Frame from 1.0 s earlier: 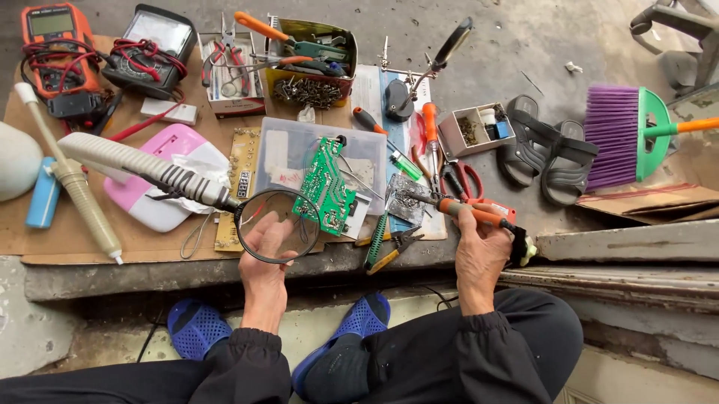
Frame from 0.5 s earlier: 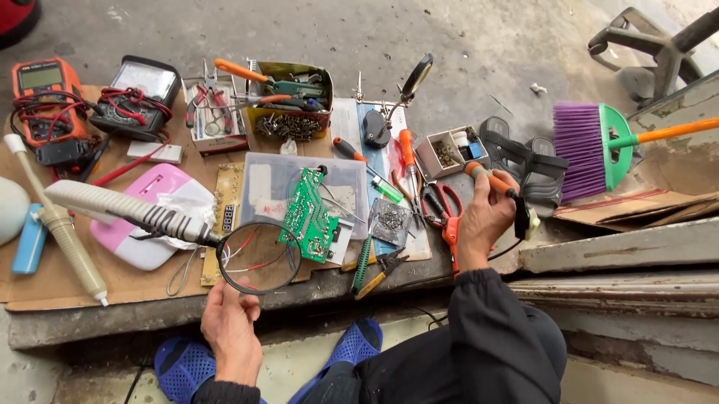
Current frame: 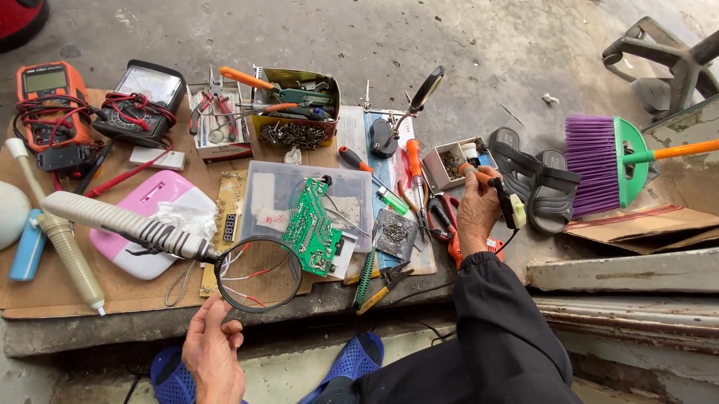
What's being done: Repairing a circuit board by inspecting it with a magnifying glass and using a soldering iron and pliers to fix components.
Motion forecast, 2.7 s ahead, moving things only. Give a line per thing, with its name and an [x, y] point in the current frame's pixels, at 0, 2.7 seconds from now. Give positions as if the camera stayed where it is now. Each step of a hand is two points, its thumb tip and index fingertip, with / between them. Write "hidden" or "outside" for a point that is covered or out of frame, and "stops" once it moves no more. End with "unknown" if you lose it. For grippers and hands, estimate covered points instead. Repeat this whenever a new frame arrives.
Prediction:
left hand: [218, 307]/[218, 298] [238, 254]/[247, 263]

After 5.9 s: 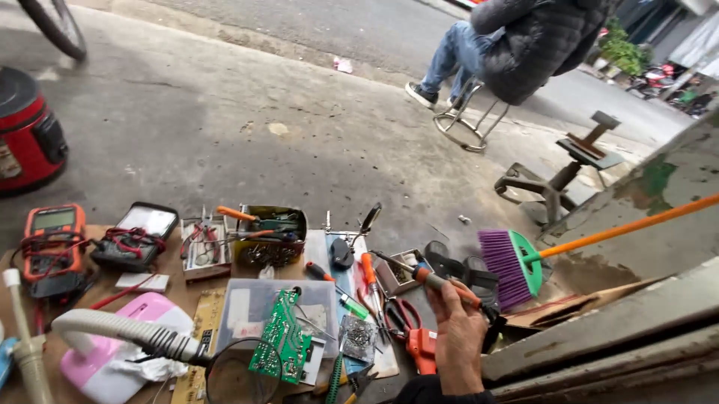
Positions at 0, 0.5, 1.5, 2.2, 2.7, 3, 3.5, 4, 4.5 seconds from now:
orange-handled soldering iron: [433, 281] [395, 287] [340, 302] [288, 335] [280, 342] [278, 347] [283, 349] [287, 337] [244, 328]
right hand: [450, 290]/[450, 287] [401, 290]/[401, 284] [353, 310]/[360, 295] [297, 344]/[304, 325] [290, 352]/[299, 332] [287, 356]/[296, 336] [292, 360]/[302, 341] [293, 355]/[306, 334] [254, 338]/[261, 325]

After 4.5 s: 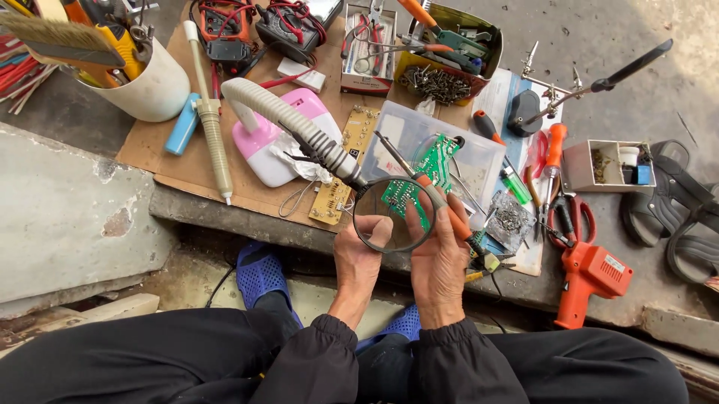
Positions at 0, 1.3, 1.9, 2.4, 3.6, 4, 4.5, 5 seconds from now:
orange-handled soldering iron: [433, 194] [499, 219] [463, 242] [466, 240] [458, 236] stops
left hand: [392, 226]/[391, 228] [375, 214]/[380, 217] [376, 210]/[382, 203] [373, 204]/[381, 213] [372, 203]/[379, 205] stops
right hand: [443, 211]/[451, 198] [505, 238]/[520, 217] [474, 263]/[489, 245] [479, 256]/[497, 242] [469, 252]/[486, 238] stops

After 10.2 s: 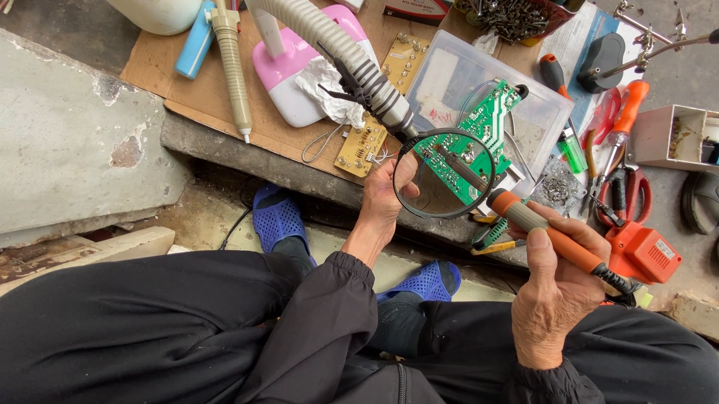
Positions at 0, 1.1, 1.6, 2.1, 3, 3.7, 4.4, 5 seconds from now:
right hand: [534, 237]/[562, 225] [535, 236]/[562, 225] [539, 236]/[565, 221] [541, 235]/[568, 223] [545, 234]/[569, 221] [544, 233]/[567, 220] [551, 232]/[573, 219] [552, 233]/[573, 217]

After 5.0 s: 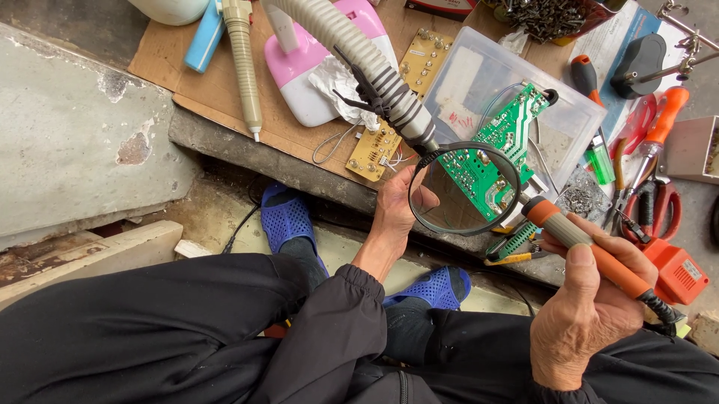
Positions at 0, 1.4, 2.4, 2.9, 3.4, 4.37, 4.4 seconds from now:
orange-handled soldering iron: [562, 229] [561, 226] outside outside outside outside outside
left hand: [427, 175]/[436, 175] [430, 167]/[437, 185] [390, 178]/[394, 170] [397, 170]/[398, 167] [398, 174]/[403, 162] [400, 173]/[408, 178] [401, 174]/[410, 183]
right hand: [582, 251]/[606, 236] [581, 247]/[605, 233] outside outside outside outside outside

